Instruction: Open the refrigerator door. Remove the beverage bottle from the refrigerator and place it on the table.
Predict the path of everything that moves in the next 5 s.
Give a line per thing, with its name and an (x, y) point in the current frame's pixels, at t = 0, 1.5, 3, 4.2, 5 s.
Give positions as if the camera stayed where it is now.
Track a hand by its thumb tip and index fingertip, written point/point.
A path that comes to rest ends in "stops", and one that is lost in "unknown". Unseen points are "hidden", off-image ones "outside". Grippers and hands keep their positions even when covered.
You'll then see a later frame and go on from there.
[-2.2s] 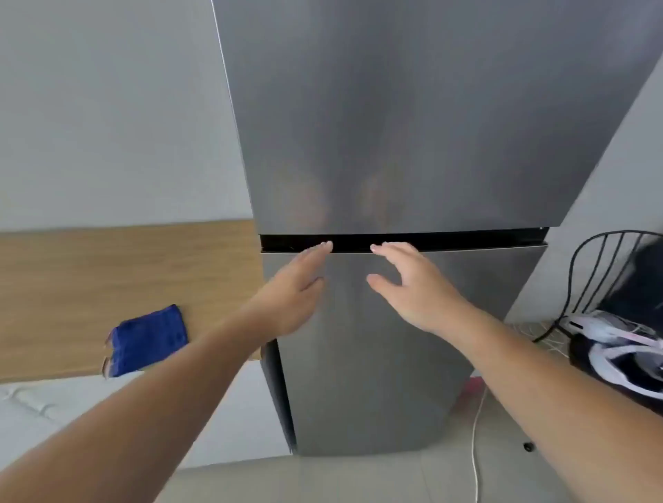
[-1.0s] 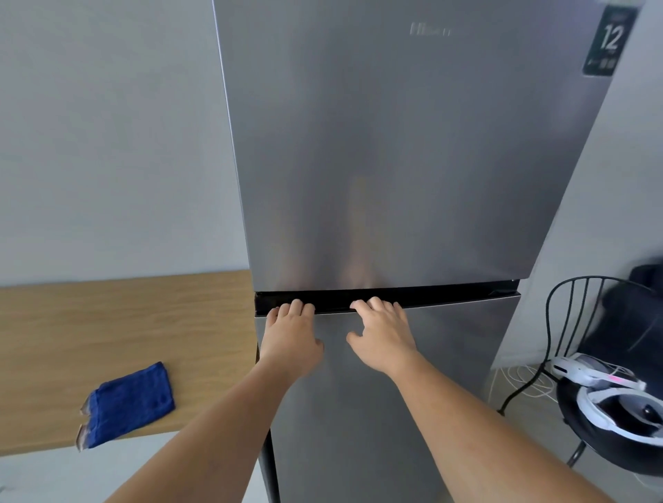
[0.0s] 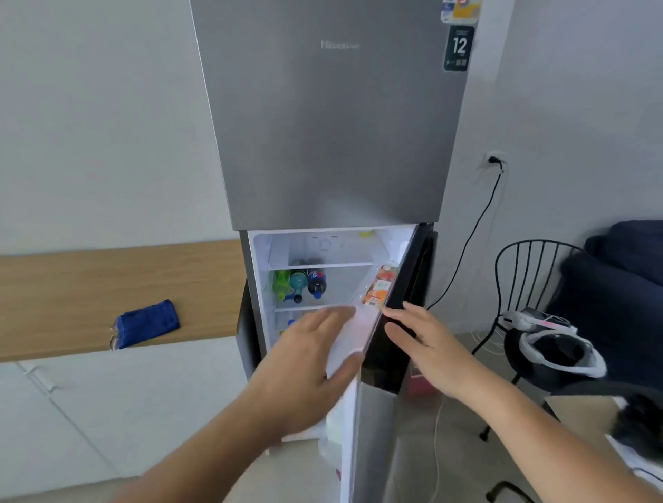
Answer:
silver lower refrigerator door: (388, 368) (466, 366) stops
glass bottle with black label: (298, 281) (298, 281) (301, 282) (263, 306) (206, 292)
cola bottle with blue label: (317, 281) (317, 281) (319, 283) (297, 297) (241, 286)
left hand: (361, 350)/(358, 301) (311, 293)/(306, 278) (306, 311)/(305, 300) (270, 256)/(264, 256) (200, 246)/(194, 248)
right hand: (388, 323)/(379, 304) (319, 301)/(323, 288) (316, 301)/(319, 297) (284, 253)/(293, 253) (225, 245)/(229, 242)

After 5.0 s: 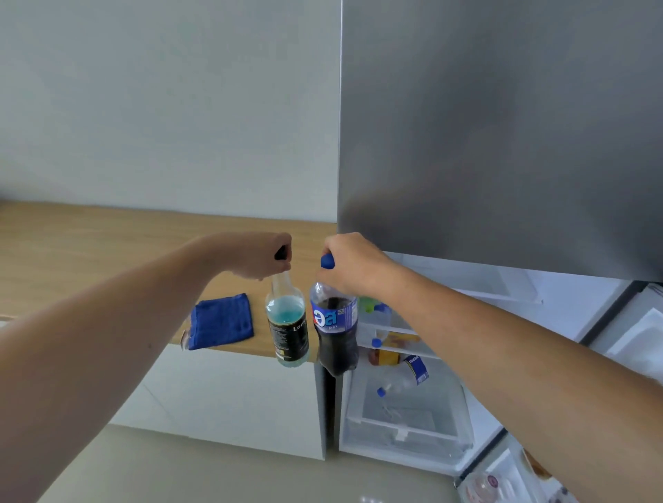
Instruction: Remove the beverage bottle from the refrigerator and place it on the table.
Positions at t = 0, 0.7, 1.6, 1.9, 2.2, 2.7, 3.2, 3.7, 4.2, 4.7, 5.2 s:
glass bottle with black label: (288, 322) (241, 239) (259, 243) stops
cola bottle with blue label: (335, 324) (274, 237) (288, 238) stops
green tea bottle: (368, 304) (368, 304) (368, 304) (368, 304) (368, 304) (368, 304) (368, 304) (368, 304) (368, 304) (368, 304) (377, 288)
left hand: (289, 262)/(282, 264) (239, 190)/(237, 190) (254, 199)/(256, 197) (251, 203)/(259, 186) (256, 213)/(258, 186) (272, 291)/(273, 262) (349, 386)/(355, 350) (396, 409)/(396, 367) (385, 355)/(382, 326) (389, 318)/(380, 294) (375, 311)/(376, 302)
right hand: (324, 271)/(329, 263) (263, 194)/(273, 193) (282, 203)/(286, 198) (286, 203)/(286, 192) (286, 211)/(284, 196) (294, 285)/(297, 265) (421, 393)/(428, 366) (465, 410)/(475, 379) (445, 345)/(450, 325) (418, 314)/(423, 296) (428, 317)/(433, 301)

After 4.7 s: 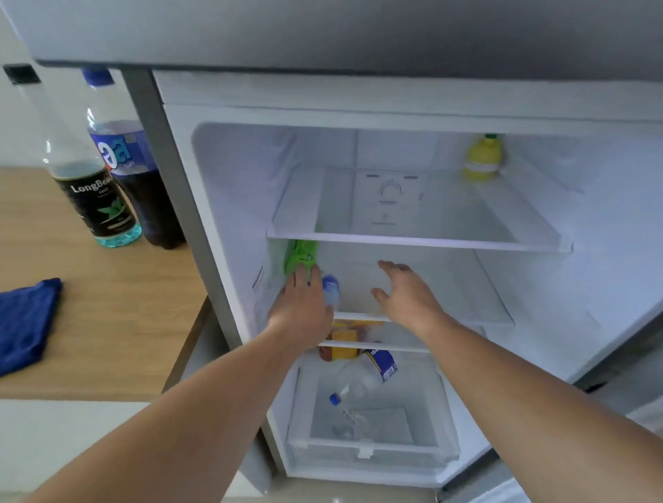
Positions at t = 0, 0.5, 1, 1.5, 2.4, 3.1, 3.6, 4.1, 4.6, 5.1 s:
green tea bottle: (301, 255) (311, 255) (338, 285) (356, 302) (386, 304) (425, 334) outside hidden outside outside
left hand: (328, 301)/(312, 262) (309, 291)/(312, 277) (330, 346)/(333, 328) (338, 372)/(348, 342) (329, 360)/(358, 309) (326, 372)/(388, 302) outside/(438, 420) unknown
right hand: (375, 290)/(382, 261) (391, 293)/(398, 268) (369, 275)/(375, 257) (364, 272)/(375, 261) (401, 286)/(410, 288) (431, 367)/(426, 320) (518, 475)/(545, 358) outside/(357, 431) (19, 358)/(98, 233) (30, 275)/(83, 199)

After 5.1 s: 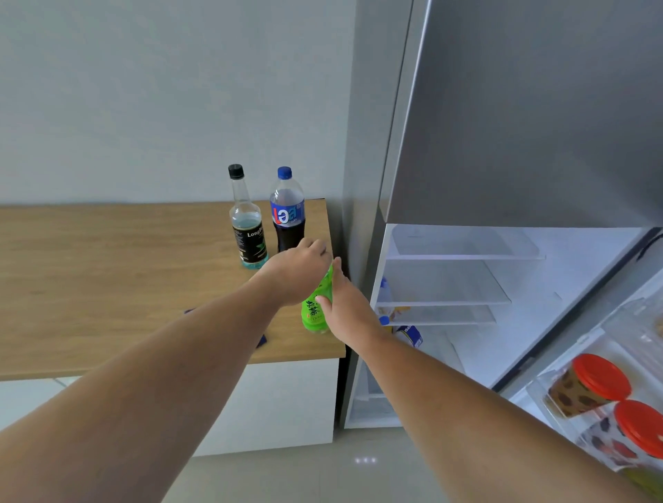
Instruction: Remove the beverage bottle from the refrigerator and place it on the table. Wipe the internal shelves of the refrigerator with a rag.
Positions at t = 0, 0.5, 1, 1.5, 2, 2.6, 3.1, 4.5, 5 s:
green tea bottle: (316, 306) (298, 290) (293, 266) stops
blue rag: (259, 340) (259, 340) (259, 340) (259, 340) (259, 340) (219, 330) (277, 351) (455, 288) (462, 282)
left hand: (307, 274)/(321, 258) (289, 257)/(301, 218) (305, 255)/(281, 210) (271, 305)/(266, 261) (273, 317)/(276, 272) (205, 331)/(179, 316) (260, 340)/(269, 322) (438, 279)/(438, 267) (412, 306)/(403, 291)
right hand: (318, 293)/(333, 255) (296, 275)/(310, 236) (313, 268)/(314, 231) (307, 298)/(307, 256) (303, 303)/(303, 258) (235, 334)/(250, 326) (302, 344)/(290, 332) (484, 286)/(479, 286) (449, 291)/(454, 277)

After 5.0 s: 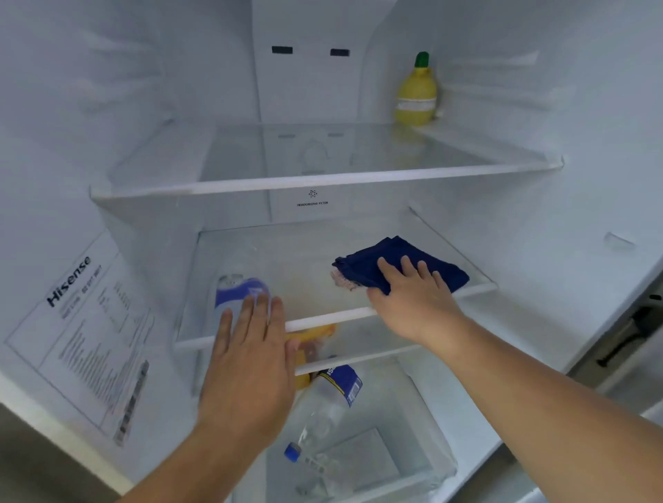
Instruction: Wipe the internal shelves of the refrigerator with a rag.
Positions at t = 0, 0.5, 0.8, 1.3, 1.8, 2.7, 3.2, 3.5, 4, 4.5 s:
blue rag: (399, 263) (359, 265) (350, 276) (330, 235) (266, 286) (181, 258) (289, 301) (184, 263) (16, 370) (375, 259)
left hand: (289, 331)/(275, 299) (284, 299)/(279, 272) (292, 297)/(269, 268) (308, 324)/(265, 269) (311, 327)/(269, 274) (294, 329)/(254, 272) (281, 316)/(249, 282) (274, 324)/(234, 276) (280, 331)/(228, 264) (285, 323)/(258, 282)
right hand: (375, 283)/(383, 255) (392, 249)/(385, 250) (372, 265)/(372, 250) (369, 222)/(367, 223) (302, 266)/(278, 260) (232, 243)/(223, 243) (386, 287)/(356, 275) (263, 246)/(247, 246) (251, 313)/(235, 331) (419, 251)/(412, 254)

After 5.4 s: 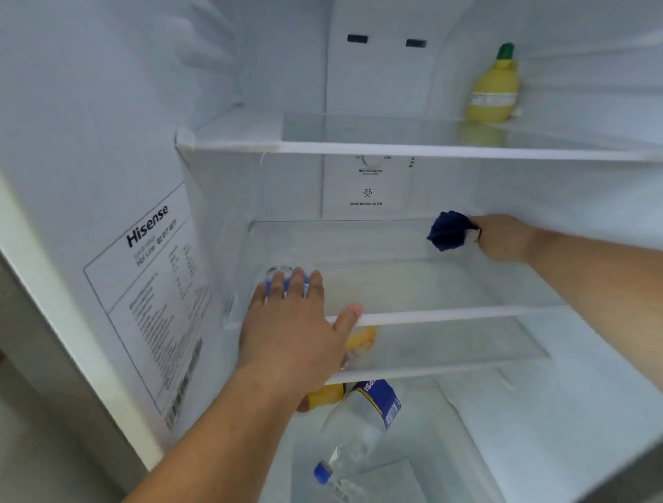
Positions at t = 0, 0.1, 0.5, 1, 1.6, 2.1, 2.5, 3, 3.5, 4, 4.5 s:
blue rag: (453, 230) (452, 238) (360, 291) (435, 249) (350, 257) (448, 236) (390, 256) (265, 231) (387, 261) (333, 294) (322, 252)
left hand: (354, 305)/(316, 264) (361, 306)/(321, 263) (375, 330)/(332, 267) (370, 324)/(323, 264) (372, 324)/(322, 276) (370, 323)/(322, 271) (376, 321)/(326, 258) (364, 325)/(318, 258) (378, 323)/(328, 278) (360, 320)/(333, 284) (376, 325)/(321, 286)
right hand: (480, 238)/(469, 235) (487, 251)/(476, 245) (393, 311)/(355, 272) (469, 258)/(448, 239) (376, 257)/(349, 239) (484, 248)/(470, 237) (415, 283)/(395, 249) (295, 238)/(268, 219) (432, 264)/(393, 249) (372, 303)/(327, 274) (363, 253)/(335, 248)

